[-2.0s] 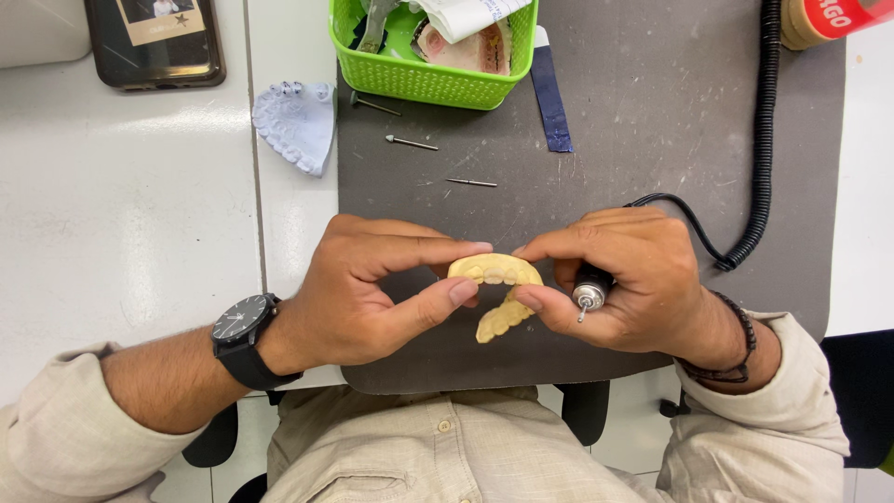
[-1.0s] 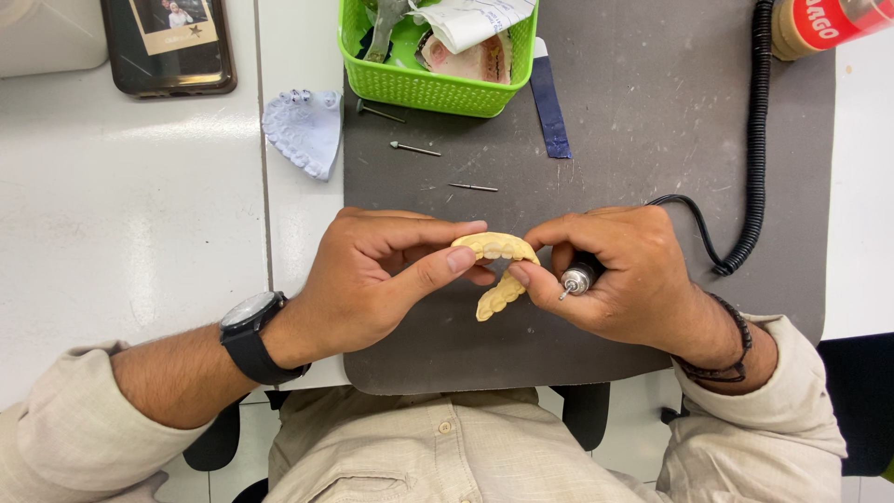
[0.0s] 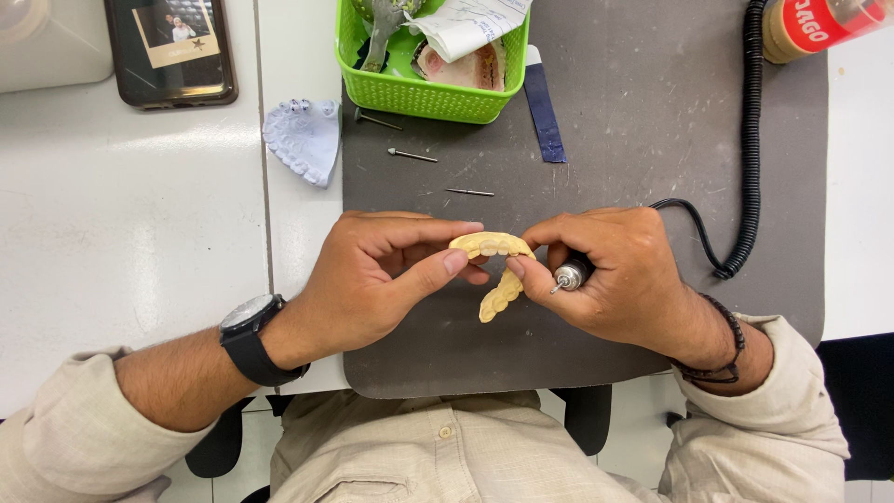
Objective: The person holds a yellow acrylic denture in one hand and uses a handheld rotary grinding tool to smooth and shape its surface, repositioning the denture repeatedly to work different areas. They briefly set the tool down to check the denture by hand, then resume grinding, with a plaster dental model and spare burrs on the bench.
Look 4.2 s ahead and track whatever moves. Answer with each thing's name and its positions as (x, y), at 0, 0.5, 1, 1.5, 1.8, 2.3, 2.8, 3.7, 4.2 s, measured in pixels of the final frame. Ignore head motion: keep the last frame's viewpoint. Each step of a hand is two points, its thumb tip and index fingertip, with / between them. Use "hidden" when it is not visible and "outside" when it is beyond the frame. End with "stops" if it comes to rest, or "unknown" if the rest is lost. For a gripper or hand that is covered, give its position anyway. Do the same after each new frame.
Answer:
small ivory dental crown piece: (490, 249) (489, 262) (488, 268) (491, 263) (493, 257) (493, 257) (492, 255) (489, 272) (491, 264)
left hand: (456, 260)/(481, 233) (457, 271)/(477, 229) (453, 281)/(480, 235) (458, 274)/(478, 236) (460, 266)/(478, 242) (460, 264)/(472, 251) (460, 266)/(471, 250) (461, 283)/(474, 246) (464, 274)/(472, 251)

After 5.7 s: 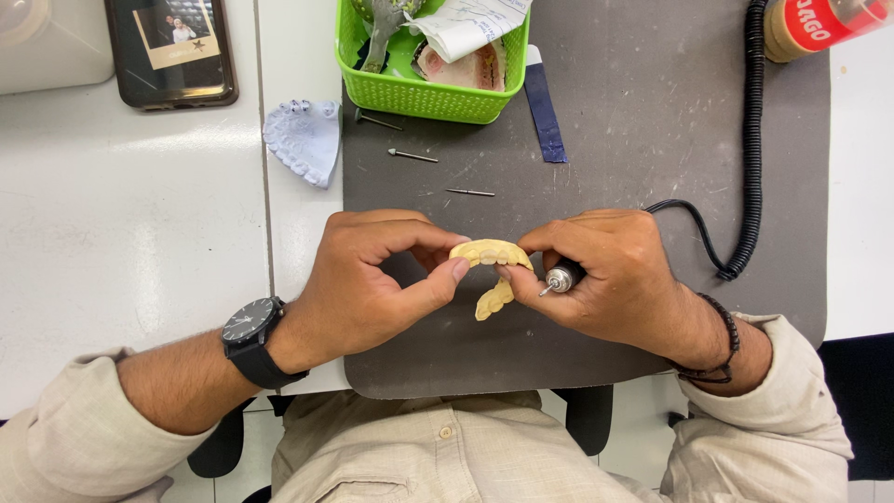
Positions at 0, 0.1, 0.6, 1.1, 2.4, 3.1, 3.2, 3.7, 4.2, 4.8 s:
yellow dental arch model: (504, 261) (505, 262) (500, 274) (496, 284) (495, 272) stops
black corded rotary grinding tool: (568, 271) (569, 271) (549, 279) (571, 266) (576, 267) stops
small ivory dental crown piece: (487, 258) (488, 258) (482, 256) (477, 254) (503, 313) stops
left hand: (462, 270)/(465, 246) (460, 269)/(463, 233) (476, 285)/(480, 264) (468, 270)/(471, 250) (484, 317)/(502, 312) (486, 316)/(503, 308) (486, 317)/(503, 309) (484, 313)/(504, 304) (484, 314)/(503, 303) (487, 319)/(504, 311)
right hand: (506, 270)/(519, 254) (507, 271)/(519, 255) (499, 278)/(515, 269) (496, 278)/(513, 243) (475, 342)/(557, 297) (474, 336)/(553, 301) (475, 337)/(550, 300) (476, 335)/(544, 302) (475, 335)/(542, 303) (476, 336)/(557, 301)

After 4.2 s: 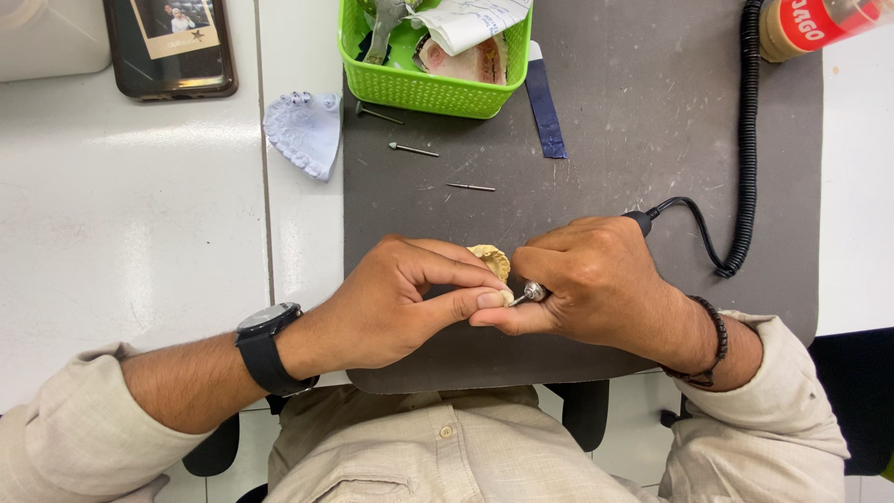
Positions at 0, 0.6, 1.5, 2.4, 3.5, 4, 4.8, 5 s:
small ivory dental crown piece: (506, 296) (507, 303) (508, 304) (507, 302) (508, 313) stops
left hand: (485, 303)/(503, 292) (488, 308)/(504, 300) (489, 307)/(506, 300) (489, 305)/(505, 298) (486, 315)/(504, 309) stops
right hand: (476, 324)/(542, 292) (476, 326)/(556, 289) (476, 323)/(548, 293) (478, 326)/(538, 295) (477, 341)/(549, 297) stops

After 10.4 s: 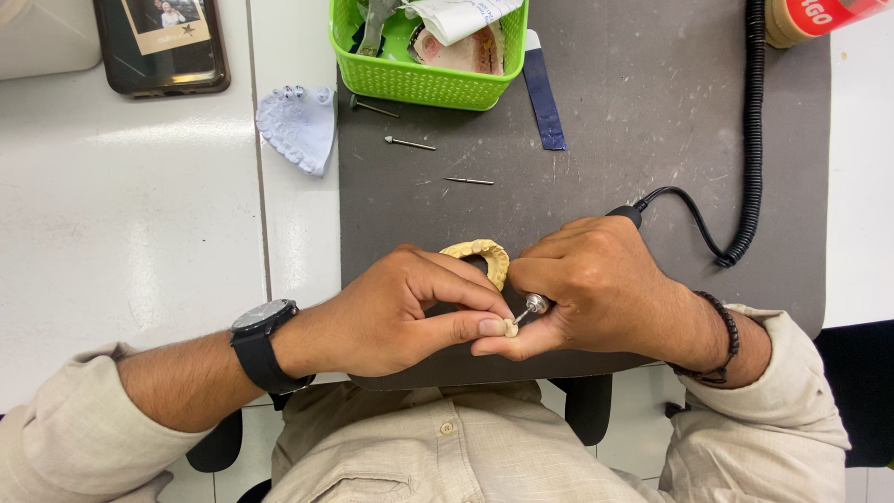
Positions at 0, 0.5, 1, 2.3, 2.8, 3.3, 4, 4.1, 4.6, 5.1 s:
black corded rotary grinding tool: (574, 265) (575, 267) (574, 268) (577, 263) (575, 264) (572, 266) (571, 266) (572, 266) (578, 261) (598, 271)
small ivory dental crown piece: (510, 327) (509, 327) (508, 322) (511, 315) (511, 326) (513, 330) (512, 330) (513, 329) (513, 321) (497, 258)
right hand: (480, 349)/(547, 303) (482, 345)/(539, 303) (481, 342)/(545, 306) (482, 342)/(544, 297) (482, 348)/(551, 300) (482, 354)/(541, 305) (482, 350)/(543, 304) (483, 350)/(541, 305) (484, 343)/(547, 298) (504, 271)/(517, 241)

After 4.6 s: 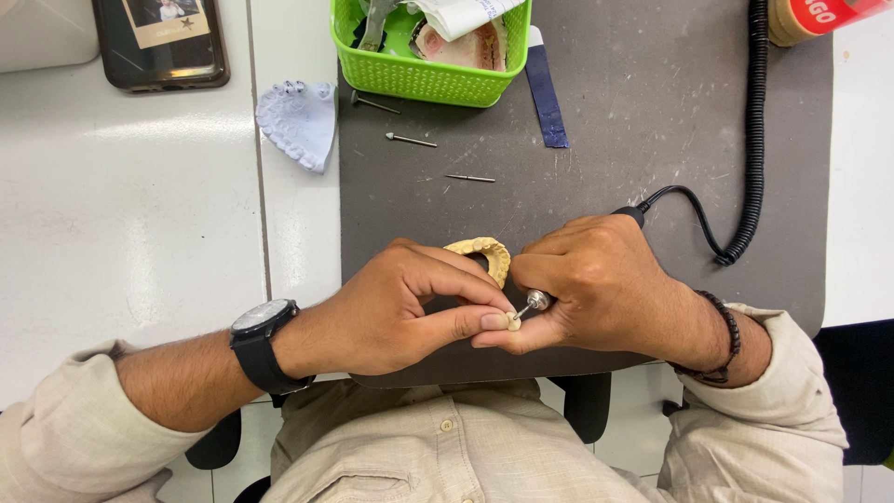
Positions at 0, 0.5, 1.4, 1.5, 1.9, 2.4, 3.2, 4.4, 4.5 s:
black corded rotary grinding tool: (577, 263) (597, 274) (573, 259) (573, 259) (576, 258) stops
small ivory dental crown piece: (513, 321) (497, 259) (509, 318) stops
left hand: (493, 326)/(504, 323) (480, 273)/(494, 264) (490, 325)/(506, 321) stops
right hand: (484, 343)/(546, 299) (503, 273)/(517, 243) (480, 348)/(554, 293) (483, 348)/(556, 294) (483, 346)/(556, 294) (484, 349)/(556, 297) (481, 357)/(554, 301) (483, 351)/(547, 302) (481, 349)/(547, 304)

